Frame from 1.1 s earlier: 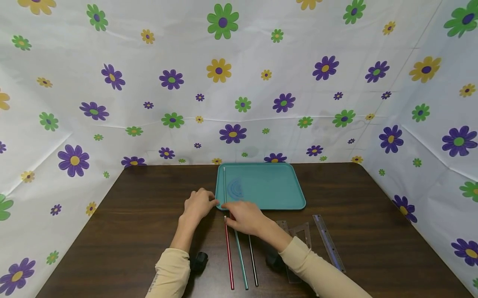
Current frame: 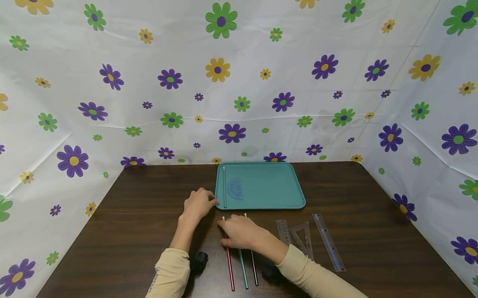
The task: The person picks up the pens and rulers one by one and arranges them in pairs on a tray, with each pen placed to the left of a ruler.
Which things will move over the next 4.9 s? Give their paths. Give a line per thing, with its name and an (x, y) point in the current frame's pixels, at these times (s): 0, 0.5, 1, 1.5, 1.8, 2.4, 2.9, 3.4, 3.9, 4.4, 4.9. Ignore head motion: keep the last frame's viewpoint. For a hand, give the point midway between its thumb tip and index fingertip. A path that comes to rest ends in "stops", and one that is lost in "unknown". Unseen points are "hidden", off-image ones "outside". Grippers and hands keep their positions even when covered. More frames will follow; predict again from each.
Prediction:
red pencil: (228, 252) (228, 253) (228, 253) (229, 251) (230, 246) (232, 238) (233, 224) (234, 218) (238, 210) (244, 201) (248, 195)
right hand: (221, 237) (222, 238) (223, 238) (222, 233) (223, 226) (224, 217) (227, 209) (230, 205) (235, 200) (244, 192) (249, 187)

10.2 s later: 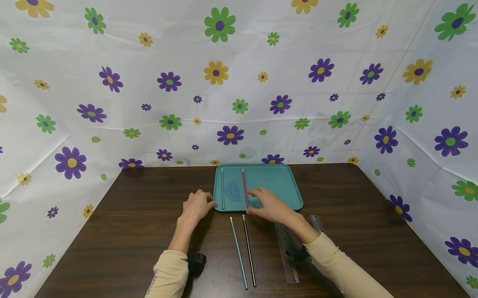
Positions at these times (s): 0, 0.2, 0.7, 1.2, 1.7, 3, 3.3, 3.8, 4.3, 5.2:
clear plastic ruler: (286, 252) (286, 252) (286, 252) (286, 252) (286, 252) (286, 252) (286, 252) (281, 252) (279, 241) (274, 221)
right hand: (250, 202) (253, 206) (263, 212) (271, 224) (277, 236) (277, 240) (276, 239) (272, 231) (271, 223) (270, 201)

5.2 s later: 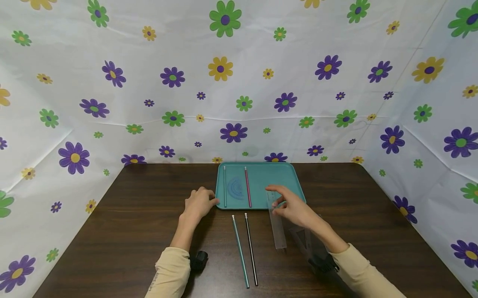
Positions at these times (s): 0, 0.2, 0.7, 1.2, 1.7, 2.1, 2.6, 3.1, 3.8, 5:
clear plastic ruler: (277, 220) (278, 210) (276, 197) (272, 189) (269, 183) (266, 185) (263, 188) (260, 190) stops
right hand: (273, 200) (275, 191) (278, 178) (274, 171) (271, 166) (267, 167) (265, 174) (261, 180) (259, 181) (246, 190)

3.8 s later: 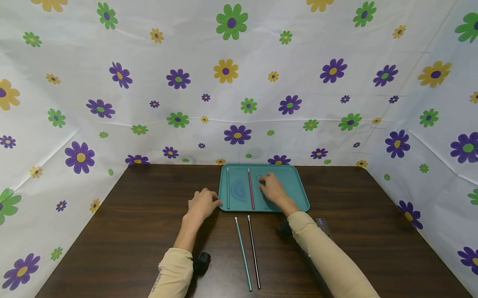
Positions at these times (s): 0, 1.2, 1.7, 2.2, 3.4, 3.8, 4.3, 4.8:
teal pencil: (243, 253) (243, 253) (243, 253) (243, 253) (241, 256) (240, 255) (243, 249) (248, 235)
right hand: (262, 183) (249, 192) (240, 205) (236, 220) (235, 231) (235, 230) (236, 223) (242, 209)

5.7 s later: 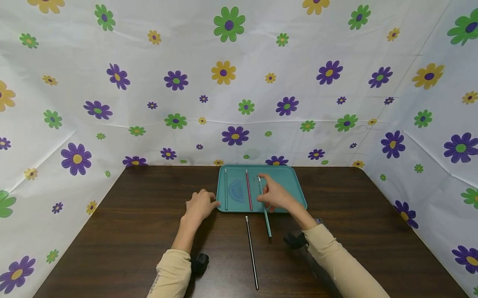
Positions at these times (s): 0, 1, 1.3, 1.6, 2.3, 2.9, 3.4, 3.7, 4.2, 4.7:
teal pencil: (264, 207) (272, 192) (272, 189) (271, 190) stops
right hand: (261, 186) (271, 179) (273, 179) (272, 180) (268, 183) (270, 183) (275, 190) (279, 196) (288, 211) (299, 216)

